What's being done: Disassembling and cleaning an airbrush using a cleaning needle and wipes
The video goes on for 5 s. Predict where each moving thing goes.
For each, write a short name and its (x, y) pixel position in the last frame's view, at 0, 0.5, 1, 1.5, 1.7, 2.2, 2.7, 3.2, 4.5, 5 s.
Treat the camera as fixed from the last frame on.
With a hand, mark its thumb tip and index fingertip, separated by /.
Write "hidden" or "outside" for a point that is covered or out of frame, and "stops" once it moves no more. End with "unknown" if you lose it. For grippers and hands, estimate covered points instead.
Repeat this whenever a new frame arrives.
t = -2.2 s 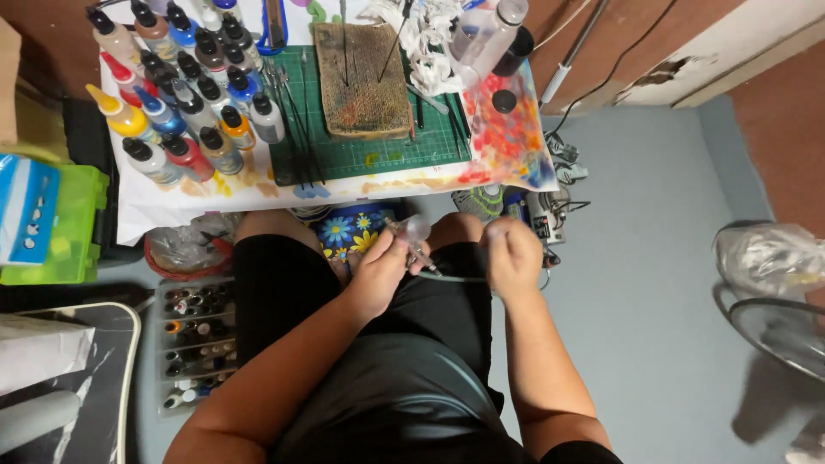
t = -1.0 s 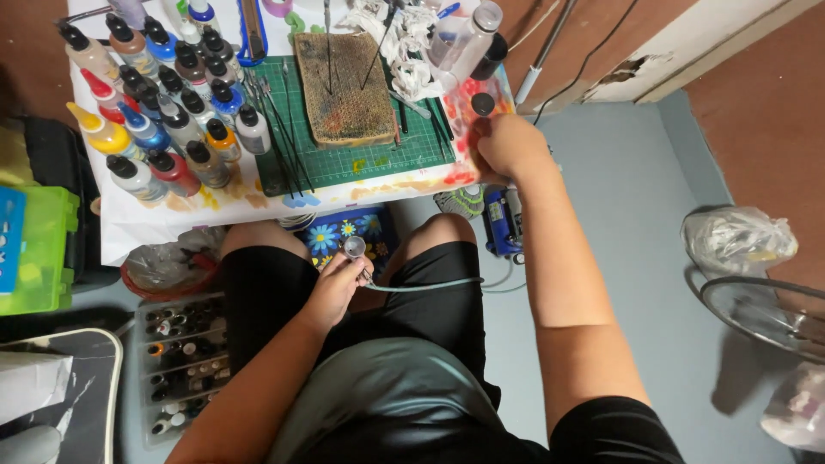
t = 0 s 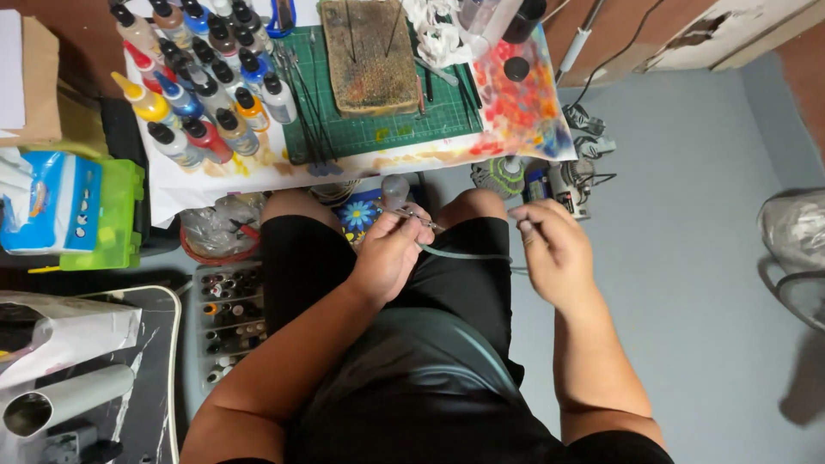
airbrush with paint cup and hose: (401, 210) (398, 209) (400, 210) (403, 211) (401, 212) (404, 215) (408, 216) (407, 217) (435, 219) (487, 248)
thin metal cleaning needle: (513, 222) (471, 235) (470, 234) (467, 233) (470, 234) (479, 233) (482, 234) (485, 237) (477, 240) hidden
left hand: (416, 220)/(414, 223) (413, 216)/(416, 217) (413, 217)/(419, 215) (420, 219)/(425, 220) (419, 219)/(424, 217) (424, 225)/(428, 220) (427, 225)/(432, 217) (426, 228)/(431, 218) (455, 232)/(456, 230) (476, 249)/(475, 240)
right hand: (524, 222)/(513, 214) (497, 239)/(489, 237) (496, 234)/(489, 235) (495, 237)/(488, 236) (495, 235)/(491, 236) (504, 233)/(505, 233) (506, 234)/(510, 234) (510, 237)/(513, 238) (486, 240)/(484, 246) (490, 240)/(480, 237)

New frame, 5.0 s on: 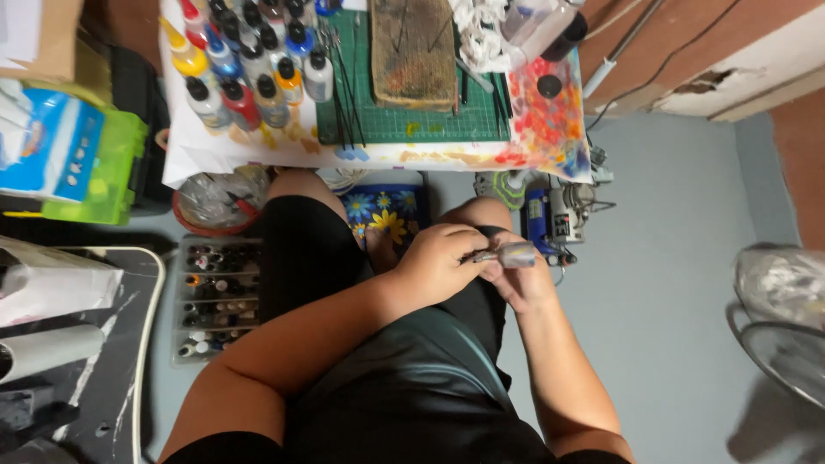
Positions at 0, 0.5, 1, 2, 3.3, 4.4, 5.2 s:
airbrush with paint cup and hose: (498, 256) (504, 267) (499, 258) (481, 242) (431, 190) (489, 227) (490, 229)
thin metal cleaning needle: hidden hidden hidden hidden (488, 236) (550, 285) (537, 281)
left hand: (489, 255)/(490, 247) (482, 266)/(487, 258) (488, 265)/(494, 247) (483, 247)/(475, 237) (471, 213)/(462, 189) (476, 248)/(477, 222) (479, 245)/(482, 218)
right hand: (499, 249)/(490, 245) (485, 260)/(478, 251) (492, 253)/(483, 250) (503, 241)/(501, 245) (508, 260)/(512, 257) (535, 276)/(535, 275) (525, 267)/(516, 270)

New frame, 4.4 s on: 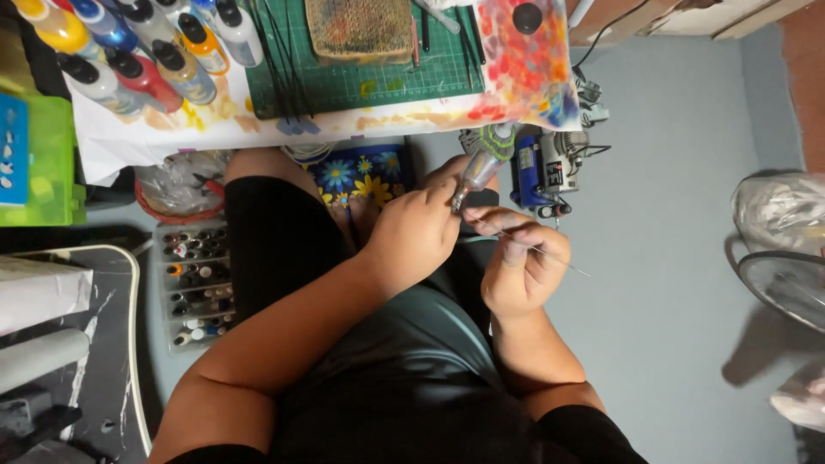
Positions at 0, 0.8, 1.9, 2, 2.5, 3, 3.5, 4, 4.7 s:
airbrush with paint cup and hose: (467, 187) (468, 189) (472, 202) stops
thin metal cleaning needle: (531, 247) (518, 245) (528, 203) (529, 202) (530, 212) (533, 219) (529, 223) (521, 226) (523, 229)
left hand: (455, 211)/(453, 183) (457, 208)/(458, 178) (453, 207)/(448, 203) (452, 206)/(450, 199) (454, 206)/(453, 195) (455, 208)/(455, 196) (457, 207)/(452, 200) (448, 201)/(446, 209) (446, 198)/(447, 202)
right hand: (515, 240)/(514, 238) (503, 231)/(495, 234) (512, 202)/(505, 205) (512, 200)/(506, 204) (513, 210)/(507, 209) (517, 212)/(509, 213) (511, 216)/(503, 219) (503, 218)/(499, 221) (505, 218)/(499, 223)

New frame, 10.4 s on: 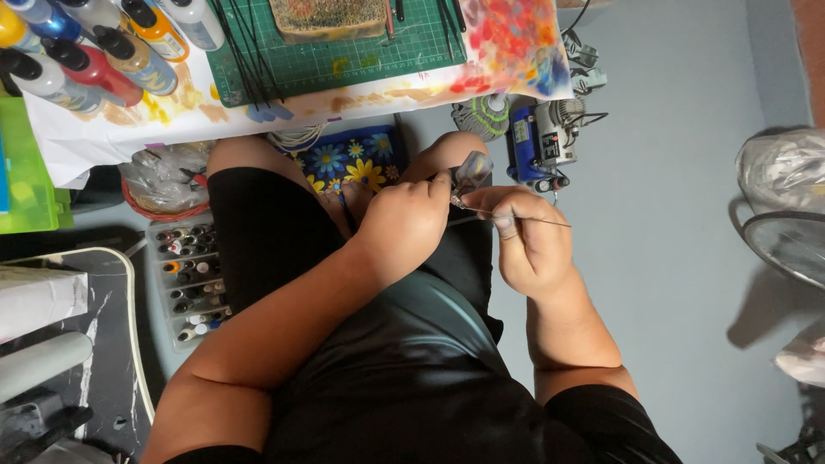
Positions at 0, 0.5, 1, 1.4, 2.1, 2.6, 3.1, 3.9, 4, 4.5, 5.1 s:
airbrush with paint cup and hose: (462, 183) (462, 183) (463, 184) (464, 184) (463, 185) (461, 184) (467, 184) (492, 97) (499, 85) (519, 60) (505, 86)
thin metal cleaning needle: (516, 217) (518, 218) (517, 223) (515, 224) (517, 226) (521, 227) (511, 237) (560, 69) (570, 53) (584, 19) (558, 5)
left hand: (433, 187)/(438, 180) (433, 188)/(440, 174) (437, 187)/(442, 175) (442, 188)/(438, 192) (435, 190)/(444, 174) (434, 191)/(441, 172) (451, 195)/(433, 185) (492, 117)/(471, 123) (498, 103)/(478, 115) (513, 80)/(496, 97) (499, 99)/(476, 117)
right hand: (497, 207)/(490, 214) (500, 208)/(490, 215) (495, 212)/(487, 216) (496, 212)/(490, 219) (498, 215)/(490, 221) (504, 212)/(497, 220) (496, 225)/(491, 226) (550, 62)/(537, 68) (560, 46)/(545, 51) (569, 10)/(560, 15) (557, 11)/(564, 8)

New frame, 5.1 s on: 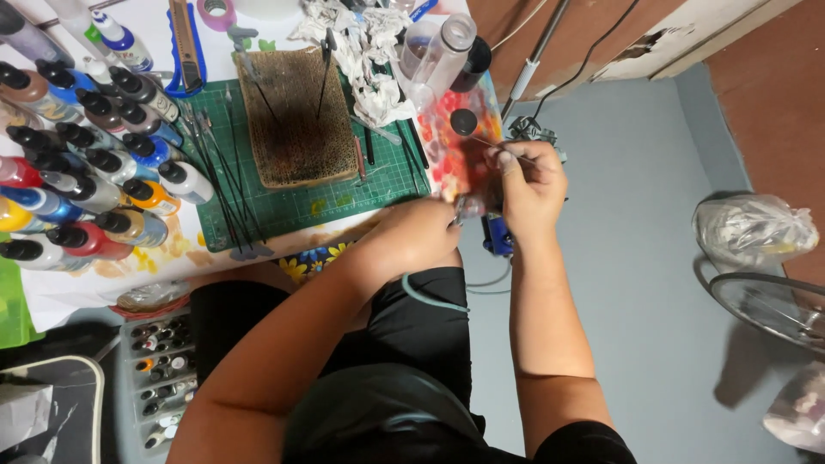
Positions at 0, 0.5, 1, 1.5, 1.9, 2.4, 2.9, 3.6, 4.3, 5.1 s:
airbrush with paint cup and hose: (464, 211) (430, 240) (412, 240) (410, 231) (394, 203) (388, 180) (385, 177) (378, 180) (345, 167) (373, 167)
thin metal cleaning needle: (503, 150) (481, 158) (432, 145) (442, 143) (437, 147) (430, 163) (439, 156) hidden hidden hidden
crumpled white tissue wad: (379, 101) (379, 101) (379, 101) (397, 108) (392, 109) (394, 128) (387, 123) stops
crumpled white wipe: (380, 35) (380, 35) (380, 35) (380, 35) (380, 35) (380, 35) (380, 35) (380, 35) (372, 22) (437, 136)
left hand: (459, 226)/(441, 234) (421, 244)/(381, 259) (404, 260)/(372, 267) (403, 252)/(379, 258) (398, 218)/(401, 194) (395, 202)/(399, 192) (397, 198)/(402, 192) (382, 203)/(390, 204) (357, 185)/(364, 177) (373, 190)/(367, 163)
right hand: (502, 154)/(508, 152) (467, 152)/(467, 151) (416, 139)/(415, 138) (428, 137)/(430, 133) (428, 148)/(425, 141) (415, 158)/(411, 151) (423, 153)/(421, 145) (426, 173)/(431, 138) (348, 57)/(352, 51) (452, 162)/(458, 160)

